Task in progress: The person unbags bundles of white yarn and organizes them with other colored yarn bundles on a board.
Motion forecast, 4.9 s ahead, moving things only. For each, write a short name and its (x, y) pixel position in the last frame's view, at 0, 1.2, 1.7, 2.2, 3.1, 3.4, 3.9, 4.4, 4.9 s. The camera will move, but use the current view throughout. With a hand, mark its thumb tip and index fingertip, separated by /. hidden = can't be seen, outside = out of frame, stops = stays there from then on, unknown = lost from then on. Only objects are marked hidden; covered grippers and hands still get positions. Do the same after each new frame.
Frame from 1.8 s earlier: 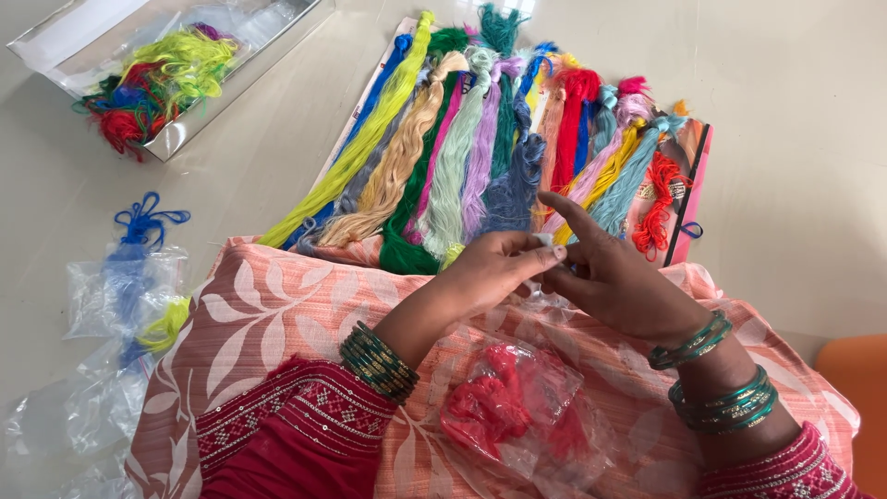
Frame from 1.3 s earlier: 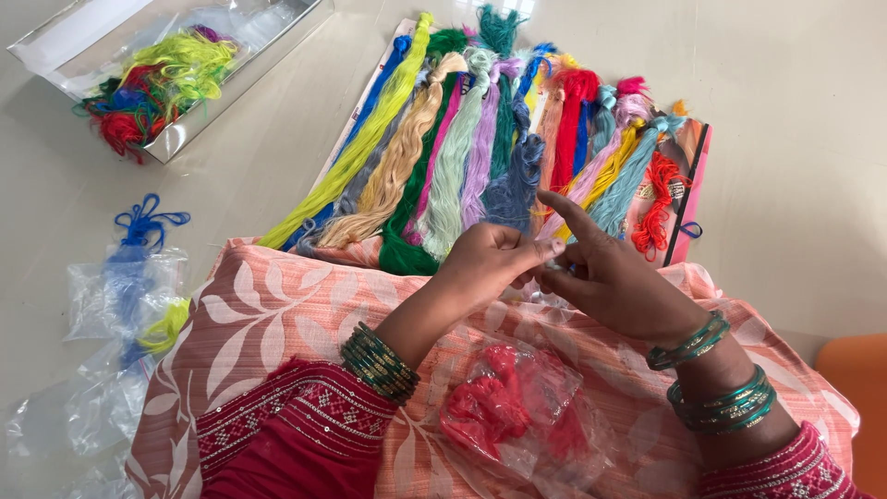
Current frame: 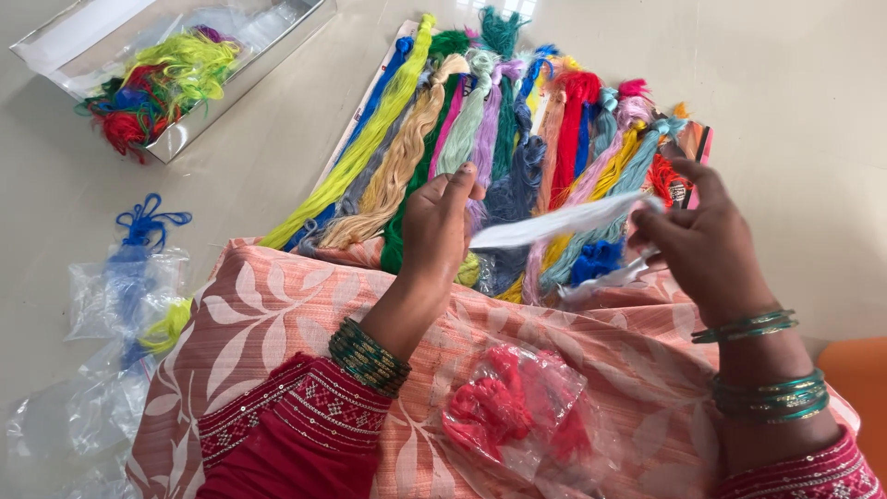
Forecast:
white yarn bundle: (610, 215) (541, 246) (540, 240) (545, 241) (540, 234) (548, 235) (545, 248) (555, 245) (549, 254)
left hand: (464, 167)/(477, 194) (542, 232)/(545, 227) (531, 214)/(549, 232) (536, 221)/(540, 234) (541, 235)/(525, 236) (546, 243)/(533, 244) (541, 234)/(544, 243) (551, 238)/(552, 223) (550, 244)/(551, 229)
right hand: (640, 211)/(671, 161) (559, 240)/(569, 169) (558, 235)/(558, 204) (551, 239)/(564, 215) (550, 246)/(559, 225) (554, 244)/(569, 243) (553, 254)/(567, 248) (563, 243)/(579, 239) (558, 252)/(569, 245)

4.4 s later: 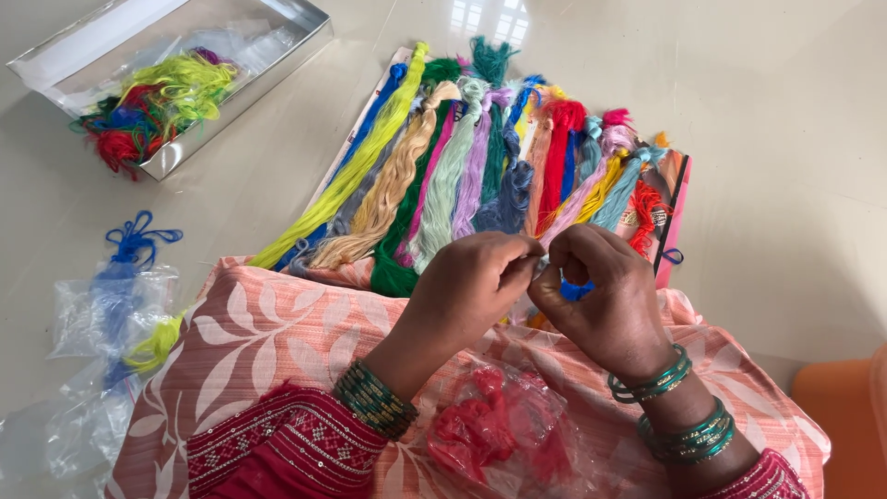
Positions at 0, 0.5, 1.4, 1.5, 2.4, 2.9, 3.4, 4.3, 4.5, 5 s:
white yarn bundle: (538, 272) (532, 280) (530, 281) (528, 278) (528, 276) (518, 277) (516, 277) (517, 292) stops
left hand: (534, 265)/(536, 250) (534, 271)/(534, 256) (534, 275)/(534, 261) (534, 276)/(532, 264) (516, 252)/(523, 251) (514, 248)/(514, 258) (514, 253)/(509, 263) (522, 262)/(518, 271) stops
right hand: (546, 270)/(561, 267) (540, 279)/(551, 272) (541, 283)/(547, 272) (542, 287)/(546, 275) (553, 272)/(559, 265) (528, 276)/(535, 254) (529, 279)/(533, 249) (538, 276)/(539, 257) (538, 274)/(538, 255) (535, 278)/(529, 258)

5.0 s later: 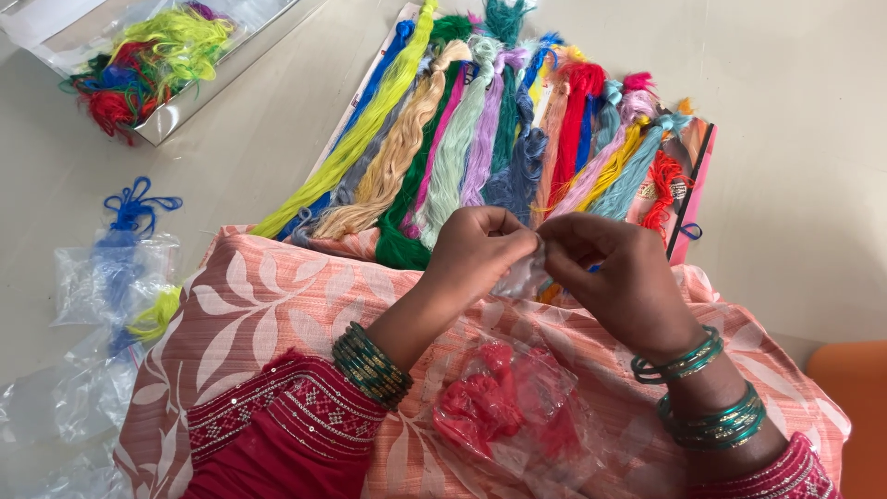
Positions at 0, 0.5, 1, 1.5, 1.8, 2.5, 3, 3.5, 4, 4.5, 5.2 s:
white yarn bundle: (527, 272) (494, 271) (486, 265) (490, 269) (511, 250) (589, 244) (543, 205) (537, 228) (531, 229) (542, 291) (557, 227)
left hand: (533, 237)/(530, 247) (512, 195)/(510, 207) (487, 180)/(487, 204) (494, 192)/(493, 215) (504, 198)/(502, 219) (544, 229)/(562, 235) (490, 173)/(523, 198) (507, 184)/(537, 210) (502, 179)/(532, 195) (532, 200)/(550, 215) (540, 230)/(528, 216)
right hand: (550, 252)/(544, 231) (561, 232)/(559, 222) (530, 272)/(529, 267) (523, 268)/(529, 274) (553, 233)/(555, 224) (601, 197)/(552, 204) (605, 197)/(555, 205) (607, 195)/(586, 184) (575, 231)/(561, 223) (533, 252)/(516, 220) (548, 234)/(550, 205)

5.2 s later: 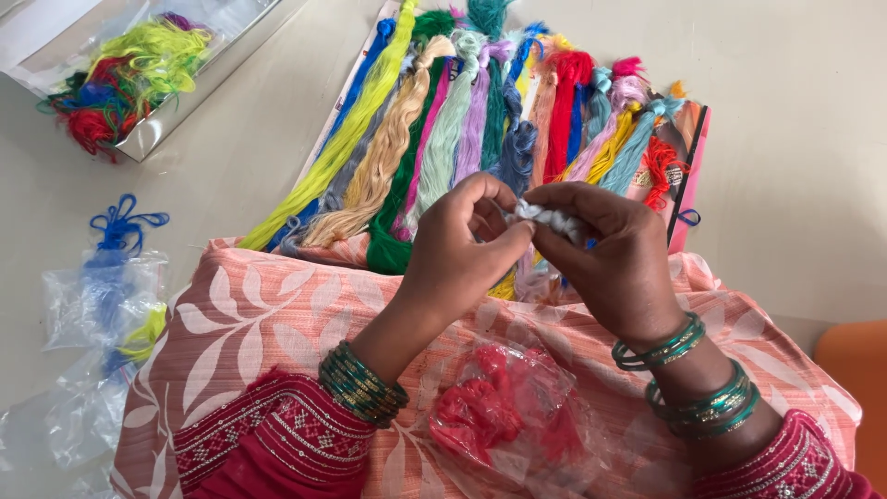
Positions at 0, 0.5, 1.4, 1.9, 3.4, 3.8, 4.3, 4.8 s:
white yarn bundle: (543, 222) (527, 226) (520, 243) (520, 247) (528, 239) (525, 243) stops
left hand: (526, 226)/(513, 212) (513, 217)/(502, 214) (522, 230)/(514, 227) (499, 213)/(504, 234) (513, 213)/(516, 223) (515, 218)/(515, 227) stops
right hand: (535, 229)/(535, 199) (521, 240)/(521, 203) (526, 245)/(528, 218) (539, 229)/(538, 218) (547, 219)/(540, 219) (535, 228)/(529, 214) stops

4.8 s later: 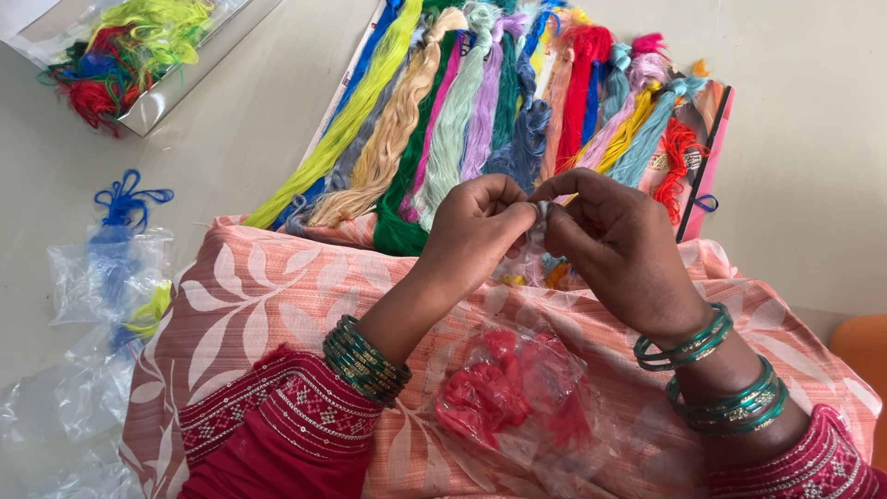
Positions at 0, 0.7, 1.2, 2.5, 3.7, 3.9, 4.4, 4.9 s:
white yarn bundle: (536, 233) (531, 243) (530, 246) (529, 254) (515, 260) (508, 257) (505, 257) (500, 249)
left hand: (530, 208)/(529, 215) (527, 213)/(523, 222) (524, 213)/(522, 225) (534, 232)/(512, 239) (534, 208)/(519, 227) (522, 203)/(503, 228) (523, 199)/(501, 228) (511, 199)/(497, 217)
right hand: (550, 214)/(541, 200) (545, 229)/(533, 206) (543, 229)/(532, 212) (531, 260)/(527, 228) (566, 201)/(564, 201) (541, 235)/(541, 229) (504, 270)/(493, 242) (511, 270)/(502, 248)

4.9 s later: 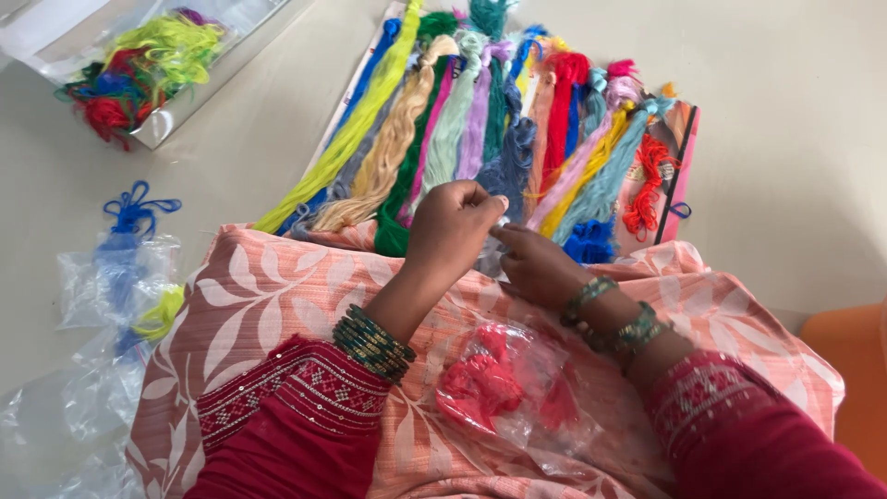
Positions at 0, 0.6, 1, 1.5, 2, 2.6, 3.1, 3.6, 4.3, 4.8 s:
white yarn bundle: (493, 249) (490, 221) (501, 227) (494, 237) (509, 233) (526, 218) (516, 224) (517, 209) (517, 201) (517, 198)
left hand: (503, 200)/(491, 218) (487, 190)/(483, 182) (482, 199)/(487, 183) (476, 195)/(493, 188) (480, 195)/(497, 190) (521, 227)/(518, 205) (512, 215)/(515, 199) (509, 213)/(511, 198) (504, 204)/(500, 204) (497, 203)/(508, 192)
right hand: (503, 271)/(494, 250) (502, 247)/(490, 200) (525, 222)/(514, 199) (516, 233)/(505, 211) (541, 201)/(516, 203) (531, 222)/(525, 205) (524, 226)/(519, 202) (536, 210)/(538, 196) (540, 200)/(536, 196) (540, 201)/(539, 193)

